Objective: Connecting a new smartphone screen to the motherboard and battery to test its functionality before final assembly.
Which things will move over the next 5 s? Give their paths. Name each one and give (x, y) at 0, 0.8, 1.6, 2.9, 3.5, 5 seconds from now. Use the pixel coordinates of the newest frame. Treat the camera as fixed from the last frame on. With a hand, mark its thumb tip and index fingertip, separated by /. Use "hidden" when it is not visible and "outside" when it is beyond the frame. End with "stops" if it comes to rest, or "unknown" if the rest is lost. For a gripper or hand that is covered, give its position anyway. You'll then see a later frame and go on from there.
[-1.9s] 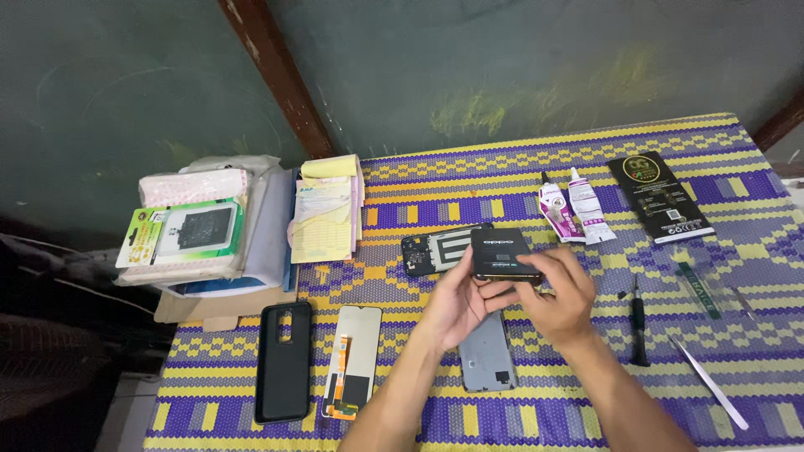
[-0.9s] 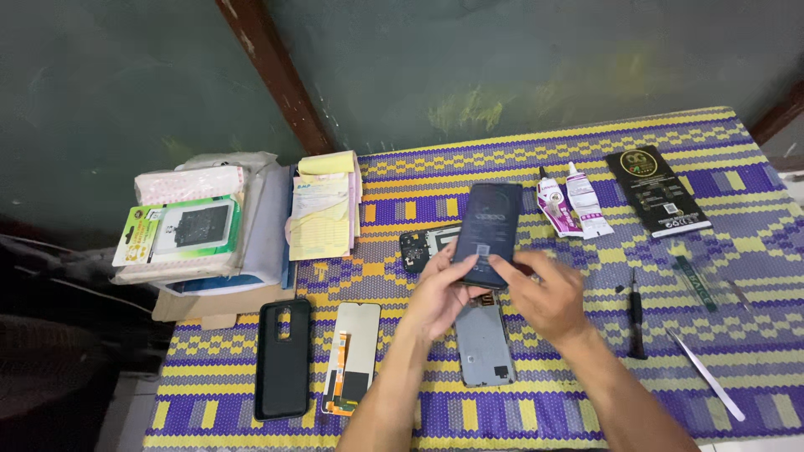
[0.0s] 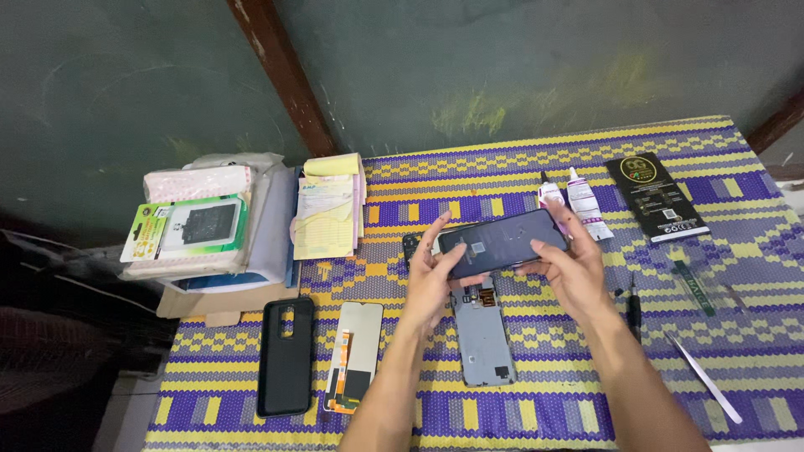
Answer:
black smartphone with printed film on its screen: (501, 244) (494, 244) (490, 245) (472, 242) (510, 214) (454, 245)
left hand: (464, 252)/(451, 219) (437, 241)/(461, 247) (428, 242)/(448, 250) (473, 250)/(476, 255) (408, 241)/(424, 273) (424, 235)/(476, 228)
right hand: (537, 249)/(549, 205) (549, 247)/(536, 225) (548, 252)/(537, 225) (492, 276)/(487, 258) (524, 252)/(516, 243) (543, 235)/(549, 233)

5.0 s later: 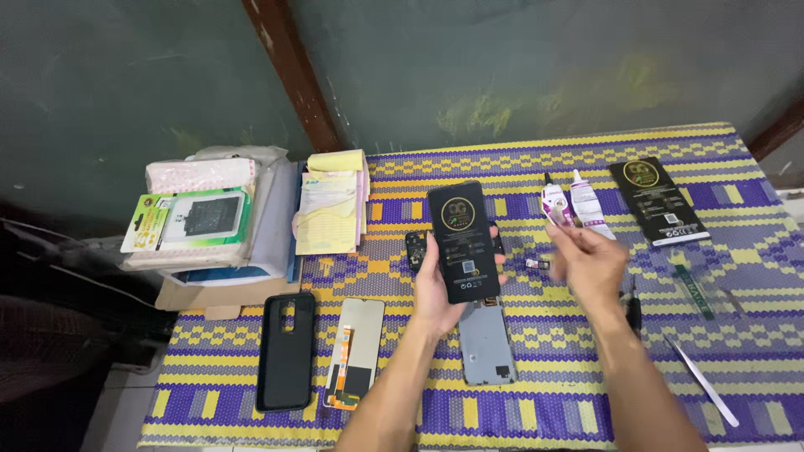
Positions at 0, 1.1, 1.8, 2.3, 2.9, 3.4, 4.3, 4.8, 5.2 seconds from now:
black smartphone with printed film on its screen: (464, 242) (473, 247) (479, 253) (483, 259) (481, 259) (488, 252) (487, 253) (470, 244) (453, 261)
left hand: (433, 232)/(485, 227) (441, 235)/(498, 236) (454, 237)/(500, 241) (459, 237)/(507, 259) (458, 240)/(509, 257) (461, 241)/(503, 240) (462, 244)/(493, 238) (472, 238)/(488, 242) (443, 252)/(438, 216)
right hand: (551, 236)/(557, 234) (563, 243)/(557, 228) (524, 257)/(515, 243) (520, 270)/(507, 255) (513, 278)/(500, 258) (515, 265)/(508, 249) (513, 268)/(506, 250) (496, 284)/(496, 244) (486, 290)/(482, 271)

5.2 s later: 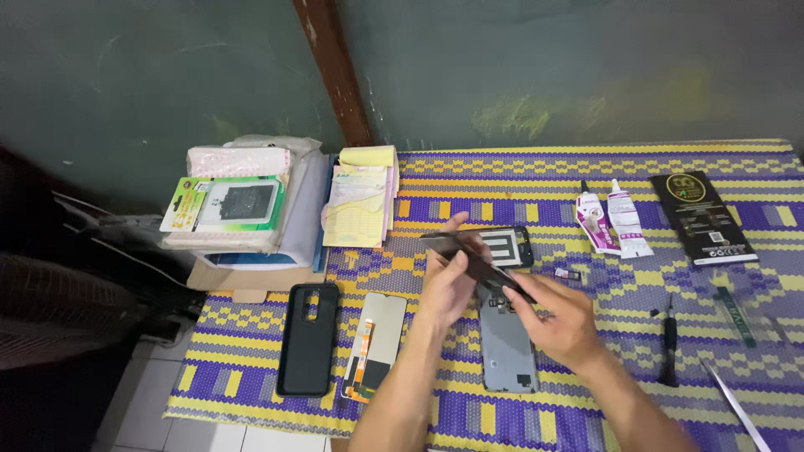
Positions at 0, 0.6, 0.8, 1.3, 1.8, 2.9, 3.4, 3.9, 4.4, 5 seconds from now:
black smartphone with printed film on its screen: (479, 266) (457, 293) (444, 291) (453, 289) (472, 275) (474, 287) (478, 285) (481, 292) (479, 295) (481, 287)
left hand: (470, 256)/(466, 219) (420, 276)/(450, 201) (399, 278)/(448, 204) (421, 267)/(449, 215) (470, 259)/(454, 213) (462, 261)/(461, 220) (473, 263)/(462, 221) (466, 265)/(466, 222) (459, 268)/(467, 221) (472, 263)/(462, 222)
right hand: (510, 298)/(508, 279) (474, 332)/(474, 311) (461, 341)/(460, 321) (466, 326)/(470, 309) (486, 303)/(484, 279) (480, 285)/(470, 277) (488, 284)/(478, 276) (485, 292)/(474, 283) (481, 295)/(472, 283) (487, 286)/(478, 277)

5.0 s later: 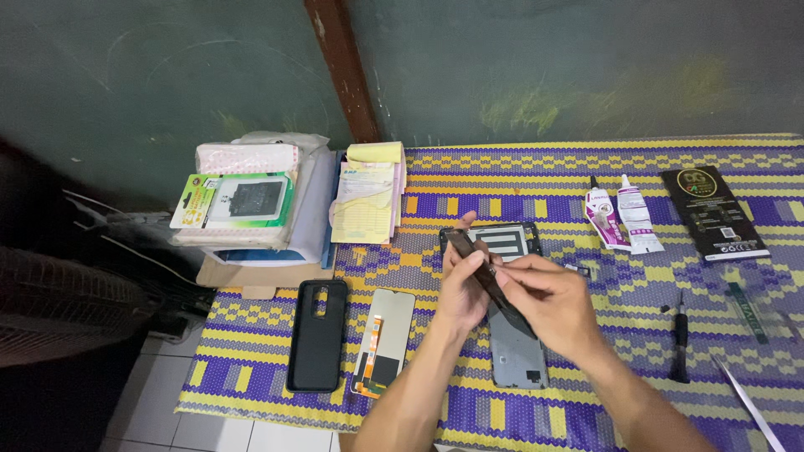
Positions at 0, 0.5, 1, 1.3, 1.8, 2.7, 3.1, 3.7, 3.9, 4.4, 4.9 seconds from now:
black smartphone with printed film on its screen: (491, 282) (500, 281) (502, 285) (500, 285) (499, 285) (499, 285) (503, 287) (553, 320) (577, 328) (582, 307) (562, 290)
left hand: (483, 259)/(472, 217) (495, 258)/(474, 225) (494, 259)/(478, 224) (490, 261)/(478, 224) (492, 264)/(477, 226) (496, 264)/(480, 223) (501, 267)/(487, 223) (539, 288)/(560, 240) (565, 295)/(582, 244) (591, 284)/(580, 232) (574, 269)/(561, 224)
right hand: (498, 282)/(489, 272) (509, 277)/(500, 272) (511, 281)/(501, 275) (508, 284)/(499, 274) (508, 284)/(501, 274) (510, 276)/(502, 282) (513, 281)/(508, 284) (561, 341)/(558, 313) (589, 341)/(582, 319) (608, 318)/(600, 304) (588, 302)/(585, 285)

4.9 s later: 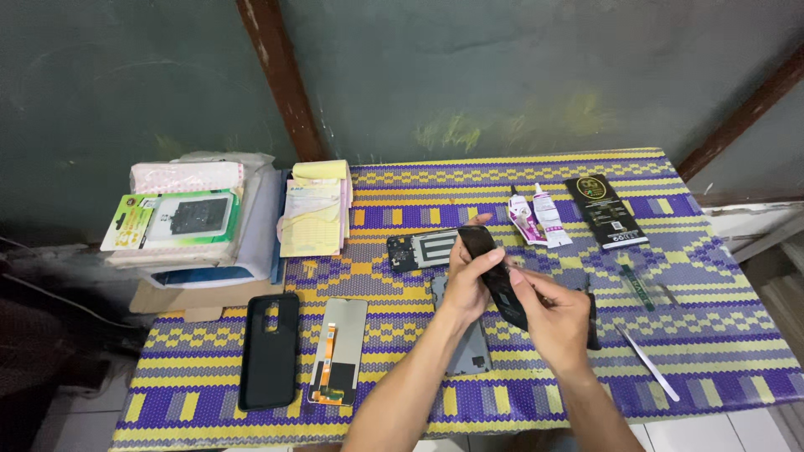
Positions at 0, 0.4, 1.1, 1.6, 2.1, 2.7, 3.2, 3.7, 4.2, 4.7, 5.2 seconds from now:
black smartphone with printed film on its screen: (496, 277) (486, 277) (480, 278) (478, 278) (478, 278) (478, 279) (478, 279) (477, 279) (478, 271) (493, 244) (463, 230)
left hand: (504, 258)/(491, 222) (494, 258)/(479, 223) (488, 261)/(473, 226) (488, 260)/(473, 222) (486, 260)/(472, 223) (487, 261)/(472, 223) (484, 260)/(470, 223) (484, 259)/(470, 223) (483, 251)/(467, 222) (469, 237)/(470, 228) (443, 221)/(447, 215)
right hand: (517, 284)/(513, 270) (503, 280)/(499, 277) (496, 279)/(493, 276) (497, 279)/(493, 274) (496, 280)/(493, 275) (496, 280)/(492, 276) (495, 279)/(493, 275) (495, 277)/(492, 272) (498, 282)/(495, 267) (502, 266)/(505, 246) (470, 251)/(464, 234)

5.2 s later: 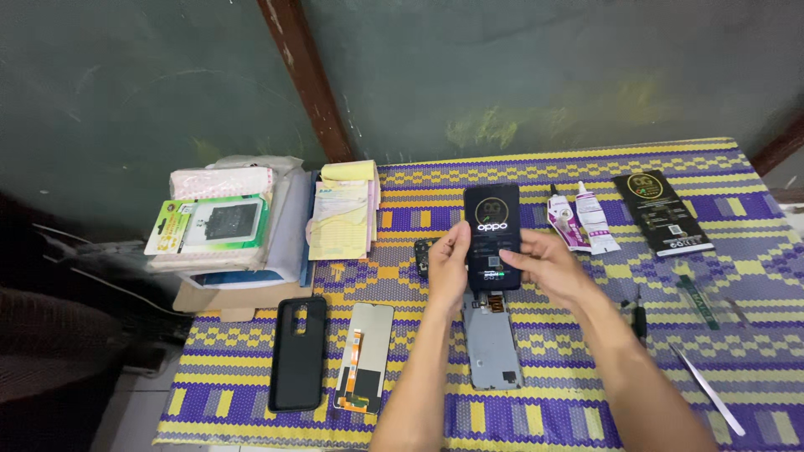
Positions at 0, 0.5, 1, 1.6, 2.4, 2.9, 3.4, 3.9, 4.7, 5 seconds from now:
black smartphone with printed film on its screen: (492, 237) (518, 231) stops
left hand: (470, 228)/(475, 221) (495, 238)/(498, 231) stops
right hand: (499, 261)/(494, 242) (526, 252)/(525, 231) stops

